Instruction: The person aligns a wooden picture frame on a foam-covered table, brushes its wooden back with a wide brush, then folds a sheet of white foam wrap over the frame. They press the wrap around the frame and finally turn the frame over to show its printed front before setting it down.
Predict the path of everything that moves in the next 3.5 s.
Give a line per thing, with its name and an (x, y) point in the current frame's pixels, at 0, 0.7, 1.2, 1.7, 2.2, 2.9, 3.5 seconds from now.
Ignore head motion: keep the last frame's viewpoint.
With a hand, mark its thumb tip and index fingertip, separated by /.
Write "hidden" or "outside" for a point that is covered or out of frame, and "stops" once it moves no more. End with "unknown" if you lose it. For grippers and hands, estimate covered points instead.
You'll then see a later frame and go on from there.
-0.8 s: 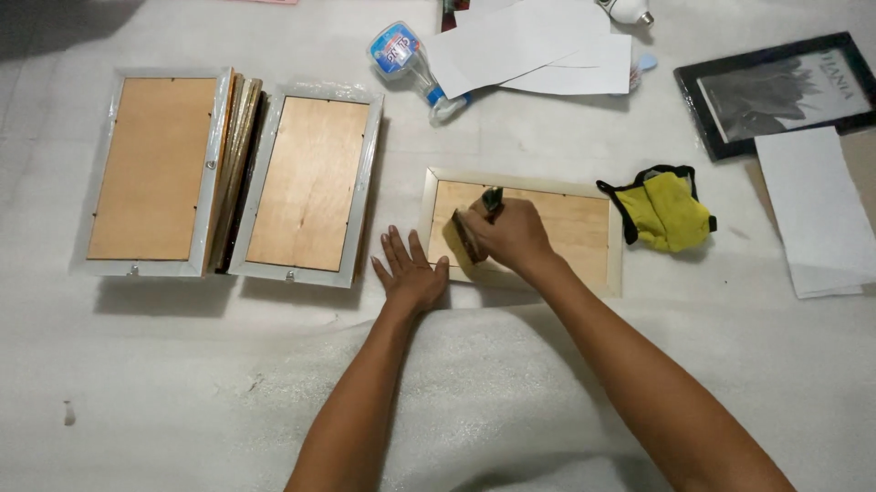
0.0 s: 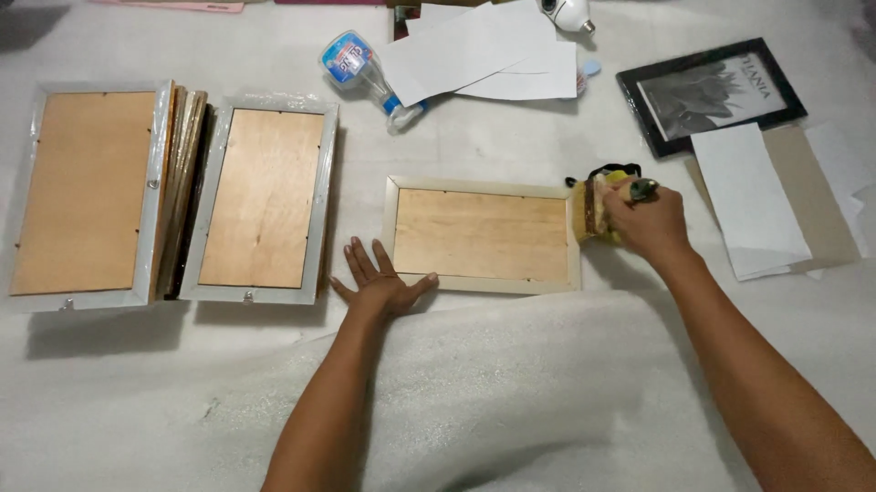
wide brush with green-tipped handle: (606, 205) (555, 244) (442, 218) (588, 196) (643, 224) (631, 219) (649, 252)
right hand: (602, 194)/(613, 203) (554, 236)/(556, 234) (440, 211)/(440, 207) (586, 188)/(594, 193) (631, 221)/(629, 220) (628, 215)/(630, 210) (627, 291)/(624, 269)

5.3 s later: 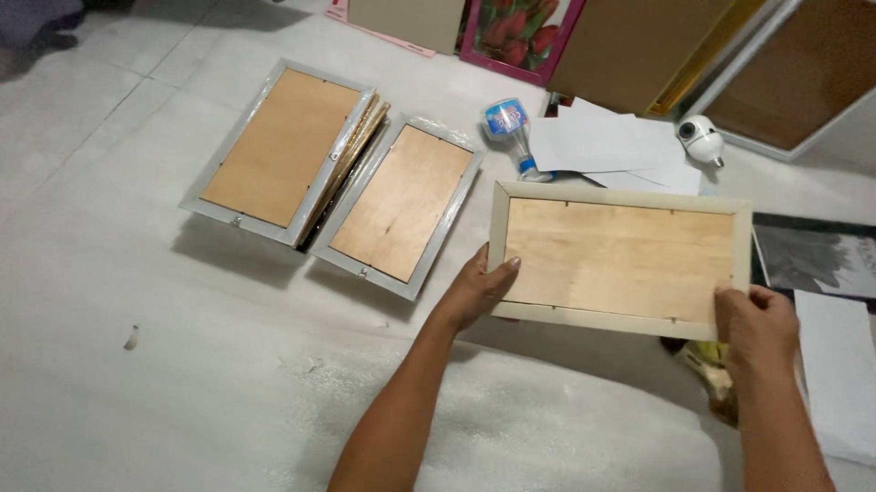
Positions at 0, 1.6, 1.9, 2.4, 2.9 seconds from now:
light wooden picture frame with tulip print: (619, 261) (604, 222) (494, 196) (463, 173) (462, 145)
left hand: (518, 262)/(509, 248) (516, 240)/(513, 210) (539, 260)/(530, 224) (442, 243)/(428, 223) (412, 231)/(438, 210)
right hand: (727, 294)/(744, 291) (685, 298)/(712, 269) (538, 275)/(538, 260) (535, 209)/(519, 208) (506, 194)/(509, 178)

